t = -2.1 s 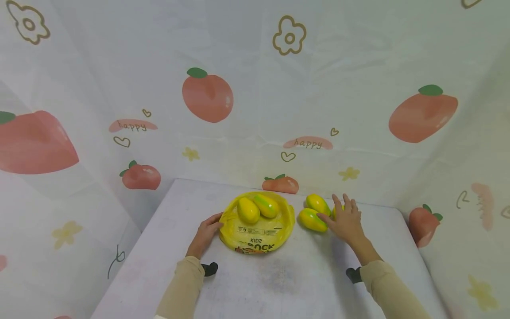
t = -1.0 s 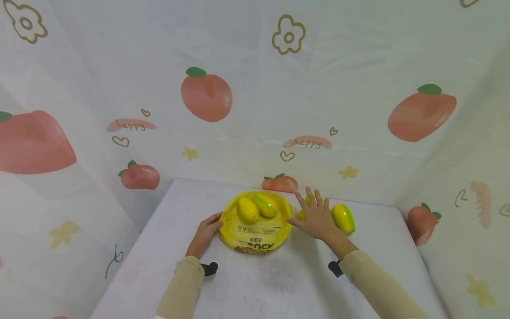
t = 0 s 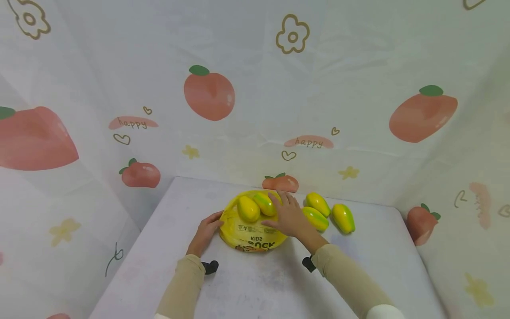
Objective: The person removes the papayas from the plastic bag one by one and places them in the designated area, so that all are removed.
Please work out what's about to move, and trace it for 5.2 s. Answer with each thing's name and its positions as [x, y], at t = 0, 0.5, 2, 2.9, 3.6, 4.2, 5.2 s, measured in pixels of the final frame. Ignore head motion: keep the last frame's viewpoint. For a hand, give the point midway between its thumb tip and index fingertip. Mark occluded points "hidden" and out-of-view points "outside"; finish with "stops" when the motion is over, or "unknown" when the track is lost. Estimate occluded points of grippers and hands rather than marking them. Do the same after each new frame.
yellow-green papaya: [249, 208] [249, 208] [246, 209] [246, 213] [248, 211] [255, 211] [289, 212]
right hand: [263, 209] [255, 212] [242, 212] [243, 218] [246, 214] [255, 215] [288, 216]

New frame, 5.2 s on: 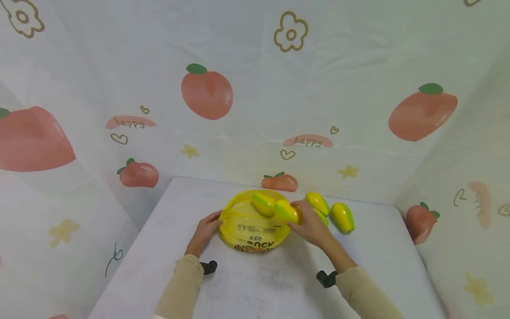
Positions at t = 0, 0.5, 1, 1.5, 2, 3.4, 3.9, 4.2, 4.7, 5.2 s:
yellow-green papaya: [288, 212] [303, 220] [309, 230] [309, 234] [309, 235] stops
right hand: [287, 215] [304, 224] [310, 233] [310, 236] [310, 237] [302, 213] [292, 211] [286, 209] [280, 206] [268, 204]

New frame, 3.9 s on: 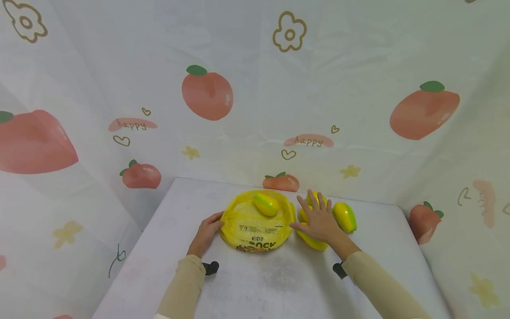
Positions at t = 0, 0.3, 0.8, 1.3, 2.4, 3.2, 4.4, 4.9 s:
yellow-green papaya: [266, 204] [266, 204] [266, 204] [266, 204] [263, 205] [259, 212] [258, 208] [271, 206]
right hand: [293, 211] [287, 209] [281, 206] [269, 204] [255, 209] [255, 215] [255, 211] [269, 208]

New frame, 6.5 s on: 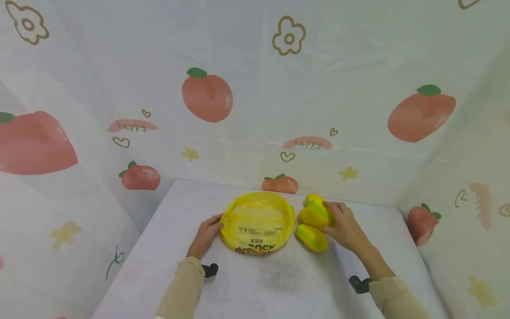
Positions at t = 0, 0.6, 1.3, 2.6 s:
yellow-green papaya: [321, 214] [336, 221] [340, 233] [339, 239]
right hand: [323, 216] [338, 224] [342, 236] [341, 243]

